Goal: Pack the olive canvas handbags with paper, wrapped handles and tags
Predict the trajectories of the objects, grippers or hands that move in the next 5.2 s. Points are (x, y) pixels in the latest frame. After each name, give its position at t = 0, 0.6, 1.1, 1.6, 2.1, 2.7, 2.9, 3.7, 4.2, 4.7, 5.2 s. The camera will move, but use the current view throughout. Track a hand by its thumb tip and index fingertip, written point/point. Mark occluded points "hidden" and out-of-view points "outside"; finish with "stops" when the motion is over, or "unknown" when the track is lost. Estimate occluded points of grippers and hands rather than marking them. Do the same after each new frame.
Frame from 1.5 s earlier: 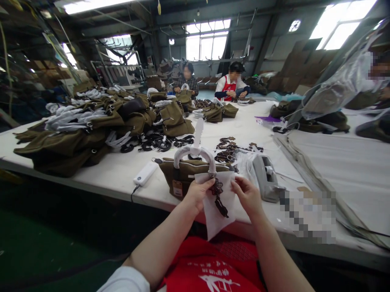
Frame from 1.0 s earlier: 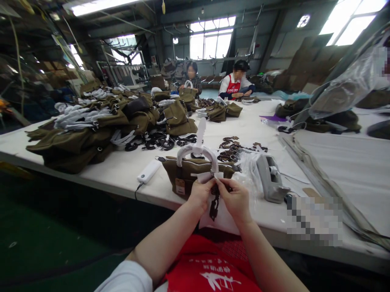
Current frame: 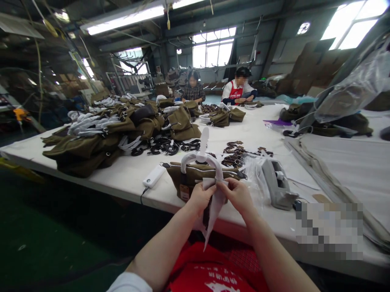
white wrapping paper sheet: (213, 207) (205, 221) (204, 216) (207, 212) (210, 217) (212, 218) (210, 216) (211, 212) (209, 211) (208, 213) (207, 215)
left hand: (219, 185)/(221, 184) (221, 194)/(218, 189) (218, 188)/(218, 194) (219, 189)/(218, 194) (219, 191)/(220, 194) (219, 193)/(223, 195) (220, 192)/(222, 195) (218, 190)/(218, 196) stops
right hand: (218, 183)/(220, 187) (217, 185)/(221, 193) (219, 185)/(219, 192) (222, 191)/(219, 193) (219, 185)/(220, 193) (220, 187)/(227, 194) (219, 184)/(226, 194) (293, 184)/(292, 191) (294, 202)/(295, 208) (223, 190)/(225, 198) (217, 184)/(223, 194)

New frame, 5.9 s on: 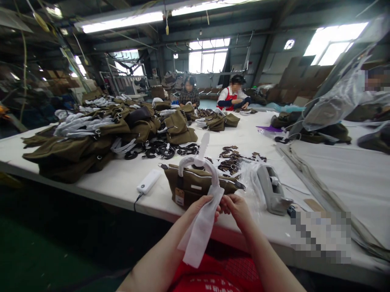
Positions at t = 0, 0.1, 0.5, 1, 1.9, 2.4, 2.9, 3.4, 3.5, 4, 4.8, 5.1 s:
white wrapping paper sheet: (202, 225) (202, 226) (208, 219) (208, 219) (210, 201) (207, 203) (198, 212) (198, 211) (198, 208) (200, 205) (202, 205) (206, 197)
left hand: (213, 195)/(218, 205) (213, 195)/(218, 205) (210, 220)/(210, 213) (202, 210)/(207, 207) (205, 220)/(204, 202) (199, 225)/(206, 208) (189, 231)/(180, 203) (181, 228)/(187, 209) (175, 229)/(187, 216) (179, 231)/(182, 244) (193, 211)/(194, 196) (201, 219)/(209, 203)
right hand: (222, 195)/(224, 206) (223, 196)/(224, 207) (214, 208)/(214, 214) (217, 206)/(215, 220) (206, 201)/(209, 217) (208, 201)/(209, 218) (205, 195)/(204, 211) (206, 194)/(204, 207) (207, 193)/(202, 203) (207, 192)/(202, 197) (206, 193)/(207, 207) (207, 192)/(206, 207)

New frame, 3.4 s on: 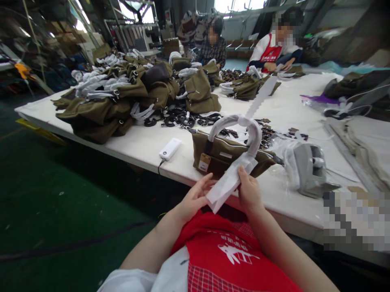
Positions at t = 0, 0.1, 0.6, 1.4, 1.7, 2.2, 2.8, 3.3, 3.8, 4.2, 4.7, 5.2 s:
white wrapping paper sheet: (230, 183) (230, 181) (232, 178) (233, 179) (239, 171) (232, 181) (240, 183) (237, 176) (236, 178) (237, 182) stops
left hand: (214, 198)/(218, 180) (208, 197)/(217, 187) (210, 199)/(211, 209) (227, 184)/(225, 168) (235, 192)/(245, 178) (233, 184)/(229, 184) (245, 205)/(235, 184) (229, 192)/(231, 176) (226, 190)/(232, 190) (242, 197)/(235, 194) (248, 195)/(239, 193) (245, 194)/(237, 192)
right hand: (240, 168)/(233, 180) (241, 167)/(231, 176) (241, 165)/(231, 170) (240, 166)/(237, 181) (242, 166)/(237, 180) (237, 166)/(232, 174) (246, 169)/(243, 179) (243, 163)/(236, 172) (244, 163)/(235, 172) (252, 168)/(241, 180) (348, 176)/(341, 182) (348, 190)/(340, 193)

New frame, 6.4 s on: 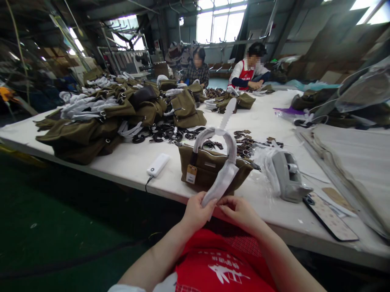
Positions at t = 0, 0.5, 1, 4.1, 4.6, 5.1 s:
white wrapping paper sheet: (219, 186) (223, 191) (224, 193) hidden hidden hidden
left hand: (216, 201)/(214, 200) (218, 205)/(221, 199) (178, 181)/(182, 179) (180, 176)/(177, 168) (152, 125)/(146, 121) (199, 145)/(195, 140)
right hand: (220, 206)/(218, 209) (219, 206)/(213, 206) (232, 198)/(233, 205) unknown

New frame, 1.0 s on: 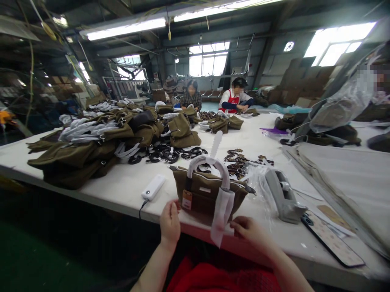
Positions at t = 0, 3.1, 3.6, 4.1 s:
left hand: (175, 204)/(179, 201) (177, 198)/(173, 190) (149, 147)/(144, 143) (195, 164)/(191, 159)

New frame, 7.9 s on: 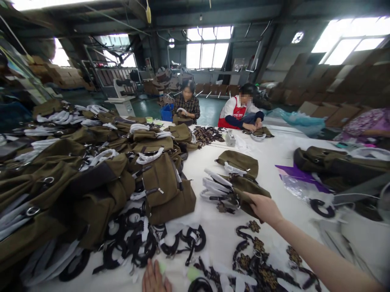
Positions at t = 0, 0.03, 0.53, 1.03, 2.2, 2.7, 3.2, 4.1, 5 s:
olive canvas handbag with flower charm: (250, 195) (253, 197) outside hidden outside outside hidden hidden hidden
olive canvas handbag with wrapped handles: (247, 206) (250, 208) (290, 255) outside outside stops
left hand: (164, 277)/(156, 260) (164, 277)/(156, 260) (160, 289)/(154, 273) outside outside outside unknown
right hand: (253, 202)/(243, 193) (255, 200)/(246, 191) (301, 277)/(290, 259) outside unknown

